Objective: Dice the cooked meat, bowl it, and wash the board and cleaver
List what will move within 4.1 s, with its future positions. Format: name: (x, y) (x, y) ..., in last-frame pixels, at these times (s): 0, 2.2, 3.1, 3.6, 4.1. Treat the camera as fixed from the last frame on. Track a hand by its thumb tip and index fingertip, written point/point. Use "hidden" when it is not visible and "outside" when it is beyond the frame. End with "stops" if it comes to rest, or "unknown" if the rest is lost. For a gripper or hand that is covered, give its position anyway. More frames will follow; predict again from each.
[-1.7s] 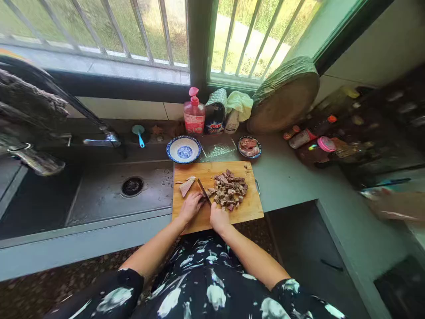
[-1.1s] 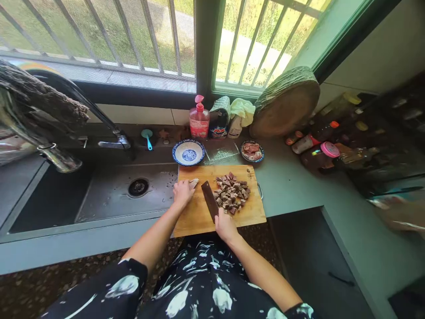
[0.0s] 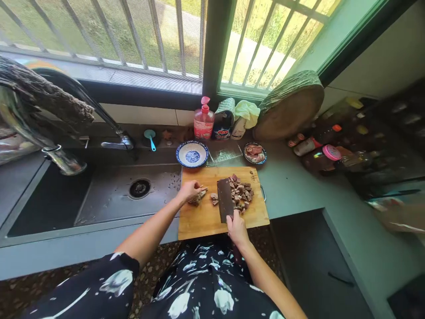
cleaver with dark red handle: (225, 200) (202, 201) (207, 200) (202, 212) (212, 201)
wedge of cooked meat: (201, 194) (194, 200) (195, 208) stops
left hand: (202, 189)/(200, 189) (196, 205)/(196, 197) (194, 213)/(196, 205) (195, 211)/(195, 206) (196, 209)/(196, 204)
right hand: (229, 216)/(229, 215) (213, 222)/(211, 217) (215, 218)/(216, 215) (215, 233)/(211, 228) (217, 217)/(219, 215)

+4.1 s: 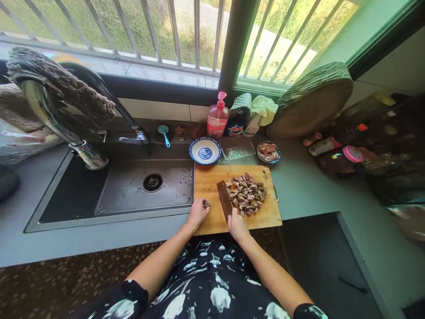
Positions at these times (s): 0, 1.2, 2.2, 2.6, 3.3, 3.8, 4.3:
cleaver with dark red handle: (224, 199) (266, 173) (267, 187) (269, 184) (268, 177) (264, 178) (264, 178)
clear plastic tray: (238, 152) (238, 152) (238, 152) (238, 152) (238, 152) (242, 150) (246, 148)
left hand: (208, 207)/(208, 202) (238, 211)/(232, 184) (253, 219)/(249, 197) (254, 217)/(252, 197) (211, 210)/(207, 206) (189, 230)/(185, 227) (185, 236)/(183, 235)
right hand: (229, 216)/(231, 214) (273, 184)/(271, 183) (273, 200)/(271, 201) (271, 195)/(270, 195) (269, 186)/(270, 183) unknown

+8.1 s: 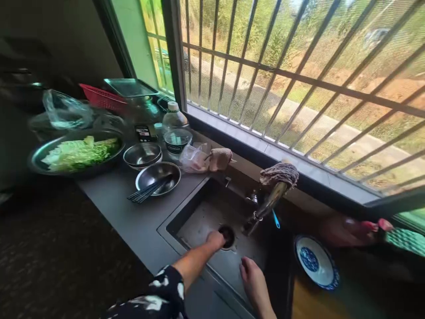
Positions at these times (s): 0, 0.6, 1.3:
empty steel bowl: (142, 155) (142, 155) (146, 139)
right hand: (245, 265)/(240, 262) (159, 159)/(161, 162) (156, 144)/(157, 147)

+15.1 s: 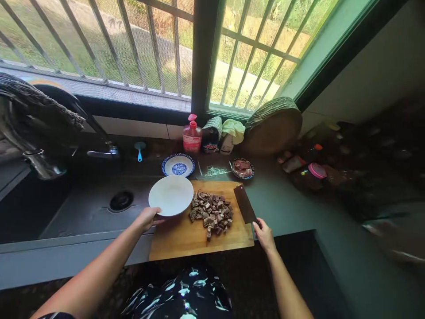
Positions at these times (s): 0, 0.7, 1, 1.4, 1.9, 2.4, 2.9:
cleaver with dark red handle: (245, 206) (238, 226) (231, 220) (234, 214) (191, 200) (227, 186) (219, 201)
left hand: (163, 212)/(164, 207) (231, 229)/(234, 206) (234, 217)/(233, 202) (238, 207)/(237, 195) (190, 184)/(187, 176) (183, 197)/(185, 192) (212, 237)/(208, 211)
right hand: (254, 222)/(254, 219) (241, 244)/(239, 243) (231, 235)/(229, 236) (236, 228)/(236, 232) (192, 205)/(193, 207) (230, 202)/(228, 199) (231, 212)/(228, 207)

